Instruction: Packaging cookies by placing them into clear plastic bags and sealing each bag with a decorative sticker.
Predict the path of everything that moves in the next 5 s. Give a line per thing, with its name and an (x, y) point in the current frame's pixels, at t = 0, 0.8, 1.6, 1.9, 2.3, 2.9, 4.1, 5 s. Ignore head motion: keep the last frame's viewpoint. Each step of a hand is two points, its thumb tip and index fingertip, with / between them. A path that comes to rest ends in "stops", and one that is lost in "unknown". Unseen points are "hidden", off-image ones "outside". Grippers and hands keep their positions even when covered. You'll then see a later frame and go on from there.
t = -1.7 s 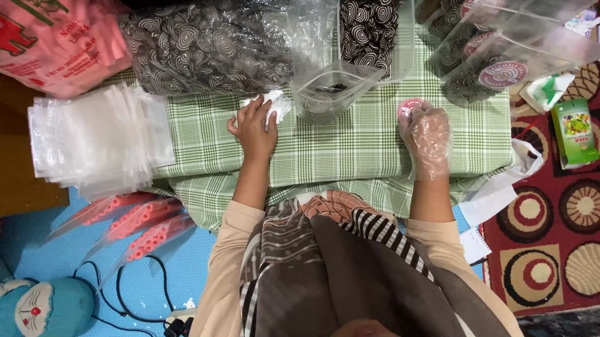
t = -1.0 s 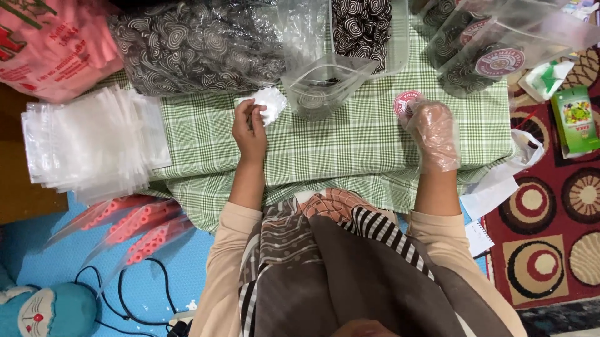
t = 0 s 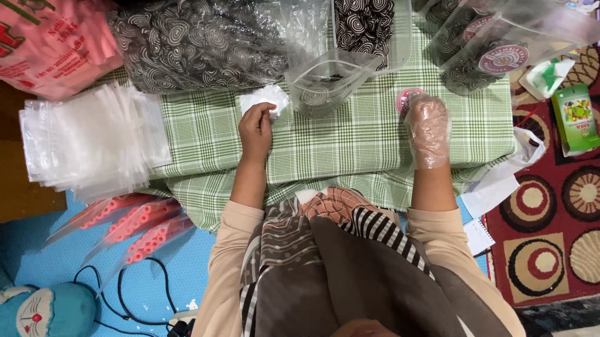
round pink sticker: hidden hidden hidden hidden (393, 108) (330, 140) (322, 131) (321, 134)
stack of round pink stickers: (412, 103) (411, 102) (395, 110) stops
left hand: (266, 111)/(275, 107) (265, 110)/(274, 107) (266, 108)/(273, 106) (266, 108)/(274, 106) (267, 110)/(274, 107) (309, 141)/(312, 141) (314, 135)/(307, 139) (318, 142)/(314, 133)
right hand: (411, 104)/(414, 102) (412, 107)/(411, 113) (387, 126)/(402, 100) (391, 124)/(406, 100) (391, 123)/(393, 110) (330, 142)/(331, 140) (325, 133)/(331, 127) (326, 135)/(329, 129)

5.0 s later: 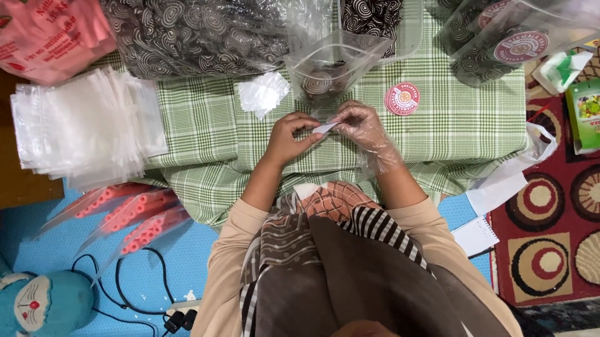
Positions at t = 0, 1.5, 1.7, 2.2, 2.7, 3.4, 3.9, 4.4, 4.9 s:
round pink sticker: (325, 127) (325, 125) (325, 124) (327, 129) (325, 131) (321, 127) (322, 126) (345, 105) (338, 117)
round pink sticker: hidden hidden hidden hidden hidden (368, 104) (398, 98) stops
left hand: (321, 135)/(318, 126) (317, 137)/(314, 132) (317, 137)/(312, 131) (315, 134)/(314, 131) (316, 134)/(311, 135) (314, 128)/(309, 134) (315, 127)/(309, 134) (313, 124)/(307, 110) (313, 126)/(310, 113)
right hand: (330, 128)/(334, 122) (330, 120)/(330, 105) (330, 124)/(332, 105) (325, 128)/(326, 109) (326, 134)/(324, 115) (377, 101)/(385, 95) (385, 96)/(388, 98) (345, 106)/(353, 97) (338, 117)/(347, 111)

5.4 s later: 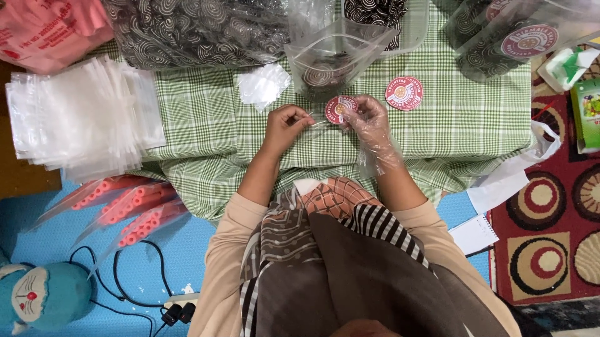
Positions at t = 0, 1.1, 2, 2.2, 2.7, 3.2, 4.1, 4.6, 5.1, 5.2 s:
round pink sticker: (341, 110) (334, 121) (328, 117) (325, 121) (323, 120) (317, 125) stops
left hand: (315, 122)/(310, 119) (313, 123)/(306, 118) (305, 113)/(309, 103) (308, 116)/(303, 99) (311, 122)/(297, 88) (312, 124)/(305, 96) (311, 123)/(305, 98) (315, 127)/(310, 100) (310, 124)/(303, 95) (311, 123)/(303, 95)
right hand: (342, 110)/(350, 105) (332, 120)/(338, 119) (332, 116)/(337, 112) (335, 118)/(342, 110) (334, 120)/(341, 116) (329, 129)/(334, 123) (329, 129)/(332, 121) (324, 129)/(331, 114) (327, 124)/(334, 120) (323, 131)/(328, 127)

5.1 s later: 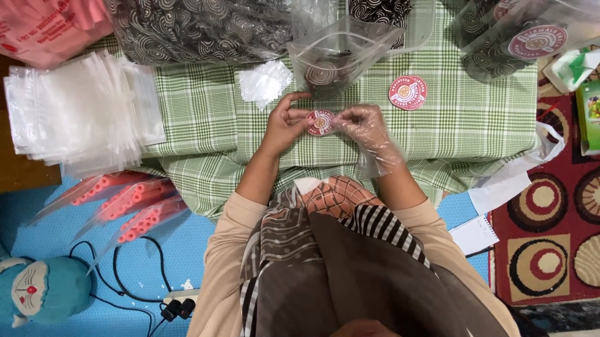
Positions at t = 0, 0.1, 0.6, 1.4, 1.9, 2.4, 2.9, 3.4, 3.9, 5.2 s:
left hand: (313, 122)/(306, 93) (314, 121)/(306, 93) (312, 124)/(311, 95) (315, 124)/(313, 95) (320, 133)/(328, 113) (319, 134)/(325, 113) (319, 133)/(324, 113) (319, 131)/(318, 121) (295, 101)/(299, 103) (284, 102)/(291, 96)
right hand: (330, 122)/(337, 119) (326, 129)/(331, 126) (328, 129)/(331, 124) (327, 127)/(333, 127) (316, 137)/(331, 108) (319, 128)/(329, 113) (319, 127)/(328, 114) (321, 130)/(327, 128) (324, 127)/(330, 128) (329, 127)/(333, 128)

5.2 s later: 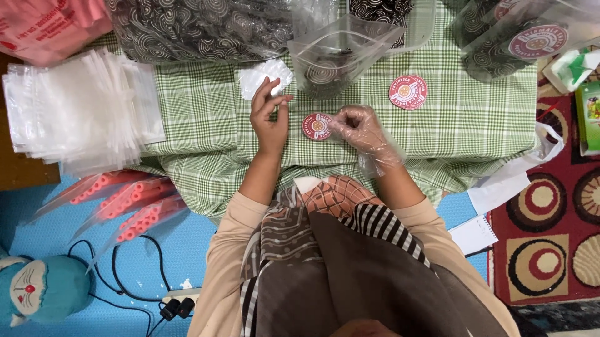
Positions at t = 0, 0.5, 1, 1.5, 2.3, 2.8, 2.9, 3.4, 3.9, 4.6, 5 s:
round pink sticker: (318, 126) (319, 126) (321, 122) (319, 117) (320, 117) (325, 122) (327, 128) (327, 140) (314, 130) (322, 126) (323, 126)
left hand: (284, 101)/(291, 95) (282, 102)/(265, 84) (307, 122)/(305, 112) (306, 119)/(304, 109) (306, 119)/(305, 110) (311, 124)/(310, 114) (318, 131)/(318, 121) (320, 125)/(323, 127) (306, 113)/(305, 119) (314, 126)/(308, 125) (323, 134)/(317, 127)
right hand: (328, 126)/(333, 127) (330, 125)/(335, 124) (326, 120)/(337, 113) (332, 117)/(339, 111) (333, 117)/(340, 115) (323, 128)/(336, 97) (320, 128)/(327, 117) (323, 132)/(328, 128) (328, 124)/(332, 128) (334, 115)/(340, 116) (327, 126)/(331, 122)

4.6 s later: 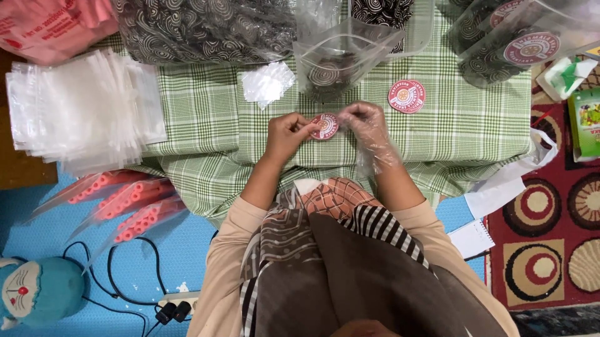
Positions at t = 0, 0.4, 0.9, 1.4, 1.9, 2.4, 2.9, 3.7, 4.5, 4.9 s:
left hand: (316, 126)/(310, 125) (325, 134)/(319, 127) (323, 131)/(316, 128) (325, 140)/(322, 128) (322, 144)/(321, 134) (321, 130)/(320, 131) (314, 117)/(320, 134) (314, 117)/(314, 124) (303, 112)/(303, 124) (296, 112)/(302, 109)
right hand: (337, 115)/(342, 117) (329, 126)/(333, 122) (324, 133)/(337, 111) (316, 134)/(323, 127) (337, 117)/(343, 116) (346, 103)/(345, 105) (340, 110)/(341, 119) (328, 127)/(329, 126) (336, 108)/(338, 118) (331, 119)/(338, 119)

